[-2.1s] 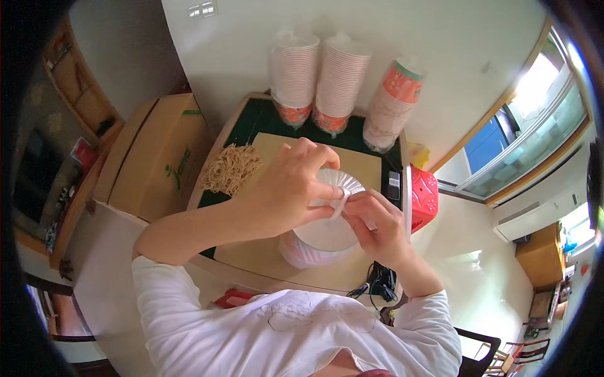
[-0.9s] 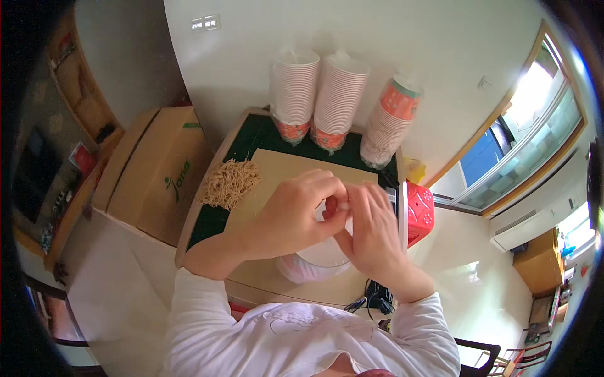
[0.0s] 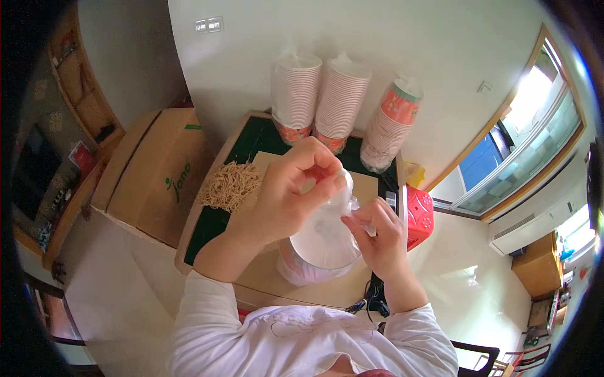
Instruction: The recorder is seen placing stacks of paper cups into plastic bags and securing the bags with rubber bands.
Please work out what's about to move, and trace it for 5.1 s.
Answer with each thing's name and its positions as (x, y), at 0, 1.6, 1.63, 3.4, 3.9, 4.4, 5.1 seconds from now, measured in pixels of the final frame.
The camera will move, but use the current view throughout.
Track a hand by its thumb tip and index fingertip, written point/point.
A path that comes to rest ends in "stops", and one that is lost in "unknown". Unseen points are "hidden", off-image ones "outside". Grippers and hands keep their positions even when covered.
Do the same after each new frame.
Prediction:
bagged paper cup stack with inverted orange cup on top: (318, 249) (327, 252) (326, 251) (409, 148) (417, 161) (419, 159) (364, 119)
bagged stack of white-rimmed paper cups: (341, 102) (341, 102) (341, 102) (341, 95) (346, 105) (344, 101) (302, 103)
left hand: (339, 181)/(337, 177) (340, 202)/(342, 190) (340, 202)/(342, 190) (336, 69)/(338, 63) (344, 70)/(343, 68) (346, 32)/(343, 32) outside/(281, 1)
right hand: (345, 222)/(358, 218) (337, 217)/(344, 194) (337, 216)/(343, 195) (466, 97)/(458, 97) (478, 124)/(474, 123) (469, 104)/(469, 96) (395, 54)/(391, 59)

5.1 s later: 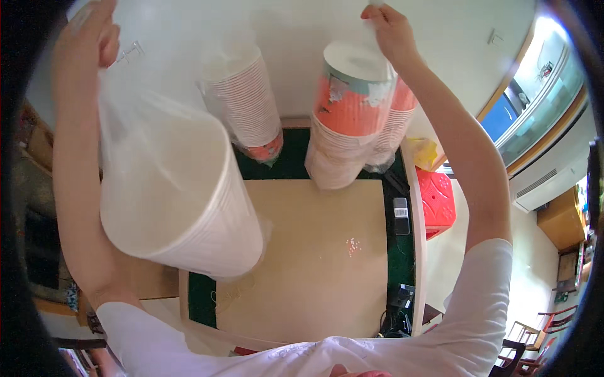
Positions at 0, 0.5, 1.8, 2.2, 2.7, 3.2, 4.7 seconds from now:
bagged paper cup stack with inverted orange cup on top: (347, 118) (333, 109) (326, 110) stops
bagged stack of white-rimmed paper cups: (189, 198) (211, 179) outside outside outside outside outside
left hand: outside/(91, 33) (103, 36)/(91, 77) (347, 356)/(296, 359) (212, 346)/(195, 333) outside/(293, 313) (333, 328)/(333, 318) (319, 362)/(306, 369)
right hand: (371, 9)/(367, 19) (326, 38)/(334, 40) (300, 355)/(310, 337) (313, 333)/(321, 331) (298, 374)/(309, 372) unknown

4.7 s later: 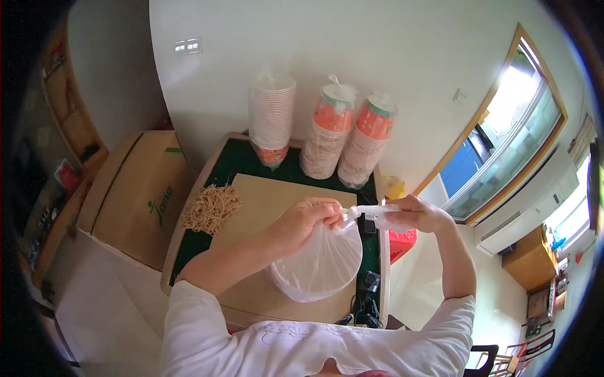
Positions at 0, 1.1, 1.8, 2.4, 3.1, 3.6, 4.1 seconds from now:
bagged stack of white-rimmed paper cups: (316, 264) (316, 258) (316, 255) (312, 254) (302, 255) stops
left hand: (337, 207)/(326, 224) (358, 223)/(349, 211) (361, 234)/(341, 249) (340, 227)/(337, 217) (301, 243)/(293, 237) (298, 237)/(288, 236) (243, 250)/(242, 235)
right hand: (387, 216)/(382, 218) (366, 222)/(363, 215) (381, 245)/(381, 241) (498, 196)/(440, 163) (335, 282)/(339, 262) (364, 223)/(380, 196) (381, 252)/(383, 248)

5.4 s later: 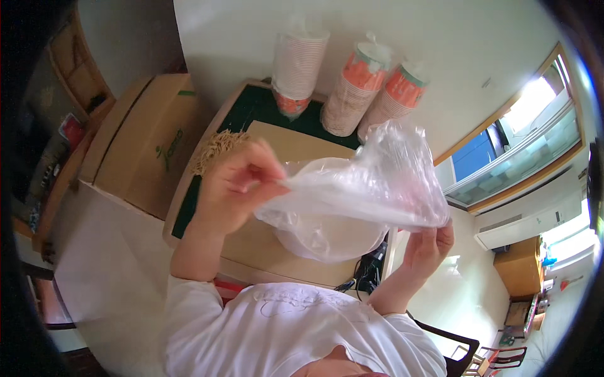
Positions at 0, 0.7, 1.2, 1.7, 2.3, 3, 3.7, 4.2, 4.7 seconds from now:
bagged stack of white-rimmed paper cups: (330, 217) (335, 235) (334, 241) (330, 217) (335, 216) (330, 214) (332, 220) (338, 226) (339, 218)
left hand: (286, 193)/(277, 180) (398, 173)/(394, 158) (371, 217)/(373, 204) (267, 269)/(264, 258) (311, 216)/(342, 189) (297, 221)/(291, 190) (277, 224)/(277, 206) (289, 271)/(293, 261) (290, 271)/(296, 260)
right hand: (421, 223)/(423, 218) (426, 211)/(464, 134) (406, 233)/(411, 215) (405, 261)/(397, 256) (378, 225)/(358, 185) (386, 216)/(399, 211) (383, 220)/(390, 207) (382, 260)/(385, 250) (411, 210)/(417, 198)

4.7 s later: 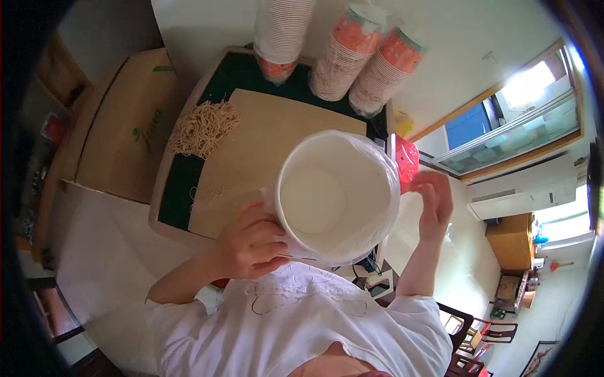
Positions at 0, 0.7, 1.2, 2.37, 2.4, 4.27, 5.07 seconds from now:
bagged stack of white-rimmed paper cups: (332, 198) (329, 197) (328, 200) (340, 199) (339, 198) (266, 92) (265, 89)
left hand: (281, 261)/(286, 250) (273, 204)/(275, 178) (263, 230)/(269, 223) (273, 218)/(268, 187) (273, 218)/(268, 188) (254, 14)/(233, 9) (298, 49)/(298, 41)
right hand: (413, 188)/(420, 176) (387, 200)/(388, 190) (359, 241)/(359, 232) (370, 195)/(370, 185) (371, 194)/(371, 185) (322, 134)/(312, 124) (287, 136)/(280, 132)

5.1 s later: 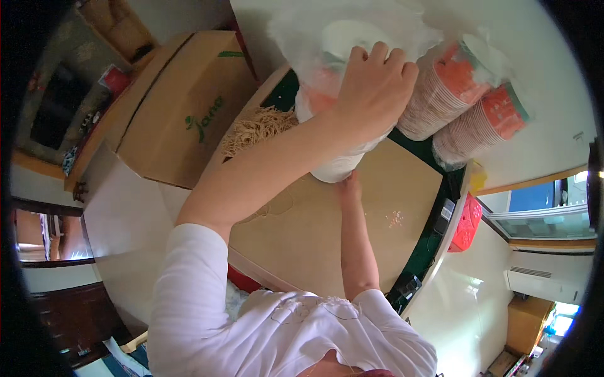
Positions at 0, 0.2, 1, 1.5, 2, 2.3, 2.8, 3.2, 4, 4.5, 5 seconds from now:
bagged stack of white-rimmed paper cups: (338, 111) (330, 115) (336, 126) stops
left hand: (390, 88)/(393, 77) (387, 113)/(390, 98) (285, 174)/(285, 160) (341, 237)/(348, 224) (262, 211)/(254, 198) (274, 206)/(264, 191) (288, 211)/(285, 197) (244, 238)/(242, 223) (305, 225)/(307, 212) (368, 209)/(368, 189) (382, 220)/(387, 203)
right hand: (351, 167)/(345, 159) (359, 167)/(367, 160) (364, 270)/(360, 265) (352, 248)/(348, 242) (289, 182)/(290, 163) (297, 201)/(303, 180) (365, 241)/(376, 227) (260, 215)/(254, 199) (400, 228)/(412, 216) (413, 245)/(419, 241) (416, 238)/(417, 239)

